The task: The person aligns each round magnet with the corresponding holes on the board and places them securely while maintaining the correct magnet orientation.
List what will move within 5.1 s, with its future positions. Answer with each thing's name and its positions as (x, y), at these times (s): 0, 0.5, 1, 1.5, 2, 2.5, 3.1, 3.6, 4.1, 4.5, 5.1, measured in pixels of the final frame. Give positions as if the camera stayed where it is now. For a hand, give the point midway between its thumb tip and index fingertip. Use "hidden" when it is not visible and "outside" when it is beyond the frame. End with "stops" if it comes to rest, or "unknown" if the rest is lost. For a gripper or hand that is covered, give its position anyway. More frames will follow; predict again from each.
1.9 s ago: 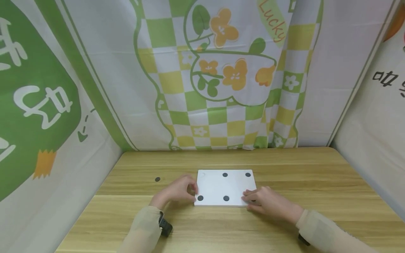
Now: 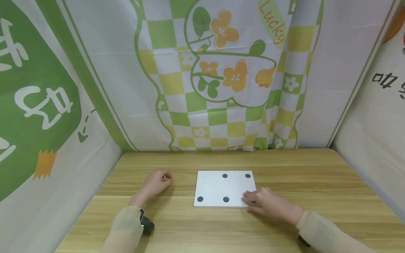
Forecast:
left hand: (168, 179) (162, 176) (158, 175) (155, 176) (155, 175) (155, 177) stops

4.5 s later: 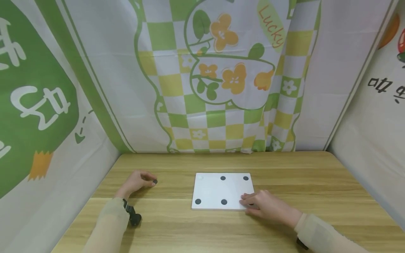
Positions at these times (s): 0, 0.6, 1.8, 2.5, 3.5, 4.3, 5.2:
small round black magnet: (155, 181) (155, 181) (156, 181) (162, 178) (171, 174) (179, 173) (187, 172)
left hand: (152, 179) (152, 180) (152, 180) (158, 176) (167, 174) (175, 173) (183, 172)

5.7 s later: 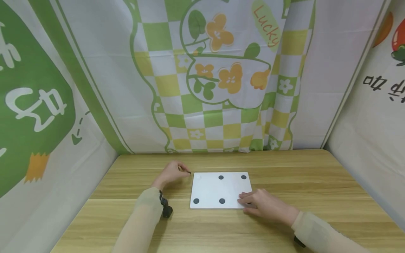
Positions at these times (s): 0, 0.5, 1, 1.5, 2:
small round black magnet: (189, 172) (193, 174) (196, 175) (199, 176) (199, 177)
left hand: (185, 172) (188, 174) (191, 175) stops

